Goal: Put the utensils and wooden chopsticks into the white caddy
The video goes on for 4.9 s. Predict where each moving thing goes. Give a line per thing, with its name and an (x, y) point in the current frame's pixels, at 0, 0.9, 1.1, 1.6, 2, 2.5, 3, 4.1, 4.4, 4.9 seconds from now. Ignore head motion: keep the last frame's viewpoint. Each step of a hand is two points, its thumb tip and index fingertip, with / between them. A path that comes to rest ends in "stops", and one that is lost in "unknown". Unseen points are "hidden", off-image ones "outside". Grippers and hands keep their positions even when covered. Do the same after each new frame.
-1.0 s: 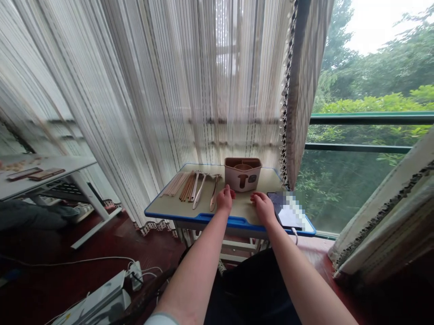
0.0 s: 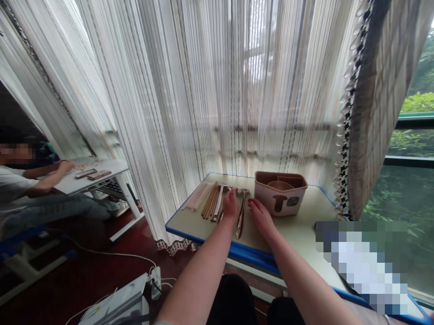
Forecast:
slotted steel skimmer ladle: (242, 209) (242, 209) (242, 209) (245, 206) (247, 206) (249, 205) (249, 199) (260, 164) (263, 156) (333, 104)
right hand: (252, 202)/(248, 199) (248, 210)/(245, 206) (248, 209)/(245, 206) (250, 210)/(247, 207) (250, 209)/(248, 205) (250, 209)/(249, 205) (250, 206)/(248, 204) (256, 204)/(251, 201) (251, 204)/(248, 199) (265, 188)/(261, 182)

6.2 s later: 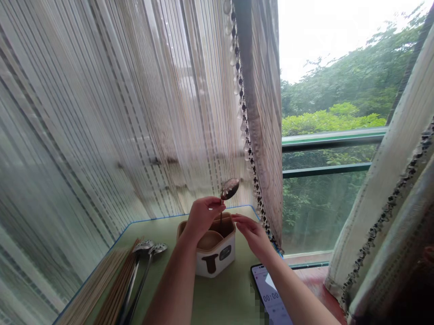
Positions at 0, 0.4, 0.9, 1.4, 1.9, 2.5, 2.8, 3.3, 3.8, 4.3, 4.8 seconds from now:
slotted steel skimmer ladle: (221, 213) (224, 217) (227, 217) (229, 218) (234, 225) (233, 226) (235, 225) (236, 221) stops
left hand: (226, 205)/(225, 202) (232, 215)/(231, 215) (235, 216)/(234, 215) (236, 218)/(235, 215) (238, 230)/(238, 228) (237, 229)/(236, 229) (221, 237)/(217, 234) (97, 301)/(119, 292) outside/(107, 323) outside/(118, 318) outside/(122, 316)
right hand: (238, 224)/(232, 220) (244, 220)/(240, 217) (251, 216)/(251, 209) (244, 220)/(243, 217) (248, 219)/(246, 214) (245, 221)/(242, 219) (243, 233)/(241, 230) outside/(158, 318) (145, 286)/(151, 275) (148, 277)/(151, 267) (143, 278)/(144, 271)

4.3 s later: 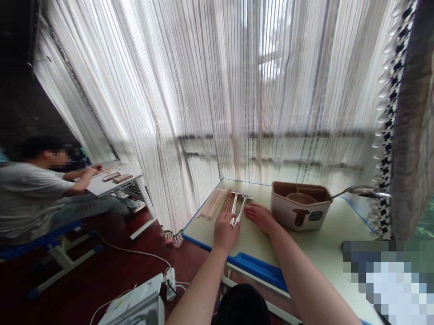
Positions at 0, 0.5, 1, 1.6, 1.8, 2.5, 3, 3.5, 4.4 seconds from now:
long steel ladle: (241, 209) (242, 206) (247, 202) (251, 203) (250, 200) (261, 198) (316, 170) (350, 168) (346, 180)
left hand: (237, 222)/(236, 216) (237, 224)/(238, 217) (241, 223)/(242, 215) (243, 225)/(245, 220) (243, 225)/(244, 219) (250, 220)/(254, 213) (304, 190)/(309, 184) (340, 185)/(346, 176) (343, 196)/(343, 193)
right hand: (248, 207)/(248, 203) (248, 204)/(247, 202) (252, 199)/(249, 197) (254, 198)/(251, 194) (252, 199)/(250, 194) (265, 194)/(262, 187) (332, 156)/(326, 154) (369, 155)/(364, 154) (402, 163)/(401, 155)

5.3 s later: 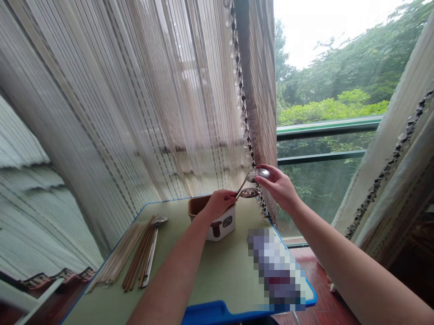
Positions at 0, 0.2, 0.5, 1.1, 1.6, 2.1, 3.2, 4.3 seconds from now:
long steel ladle: (240, 190) (239, 192) (237, 194) (236, 197) (237, 195) (236, 201) (242, 196) (242, 196)
steel soup ladle: (152, 248) (152, 248) (152, 248) (152, 248) (152, 248) (152, 248) (152, 248) (153, 237)
left hand: (238, 200)/(240, 195) (238, 201)/(240, 199) (238, 203)/(240, 202) (238, 203)/(240, 200) (240, 200)/(242, 198) (231, 205)/(232, 203) (133, 253)/(137, 247) (152, 254)/(154, 246)
right hand: (257, 177)/(258, 167) (256, 182)/(257, 170) (250, 188)/(254, 177) (249, 194)/(253, 185) (249, 196)/(253, 186) (249, 201)/(257, 185) (161, 234)/(164, 228) (156, 227)/(156, 228)

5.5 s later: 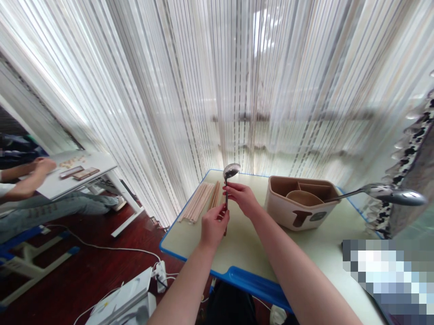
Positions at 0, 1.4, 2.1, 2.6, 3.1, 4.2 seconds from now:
steel soup ladle: (226, 197) (300, 192) (375, 173) (365, 181) (361, 189) (363, 195)
left hand: (227, 211)/(227, 204) (301, 214)/(297, 204) (367, 186)/(368, 183) (359, 196)/(359, 197) (366, 195)/(361, 194) (359, 205)/(359, 201)
right hand: (226, 188)/(224, 184) (322, 173)/(311, 174) (425, 155)/(402, 151) (399, 171)/(381, 167) (389, 180)/(379, 174) outside

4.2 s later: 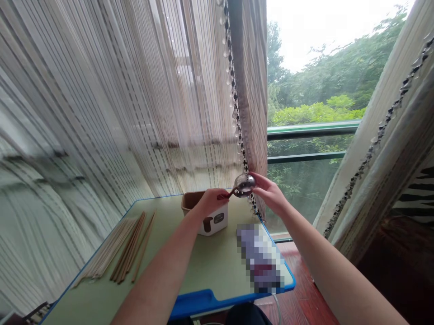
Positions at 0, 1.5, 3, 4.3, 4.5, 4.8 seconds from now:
steel soup ladle: (230, 194) (229, 195) (224, 201) stops
wooden chopstick: (144, 246) (144, 246) (157, 240) (160, 236) (154, 232) (154, 230)
left hand: (229, 201)/(231, 198) (233, 199)/(232, 197) (108, 254)/(114, 244) (123, 253)/(124, 244) (129, 251)/(128, 242) (138, 256)/(139, 244)
right hand: (251, 188)/(249, 173) (250, 192)/(256, 178) (157, 251)/(151, 250) (153, 242)/(149, 237) (150, 242)/(147, 234) (145, 242)/(145, 235)

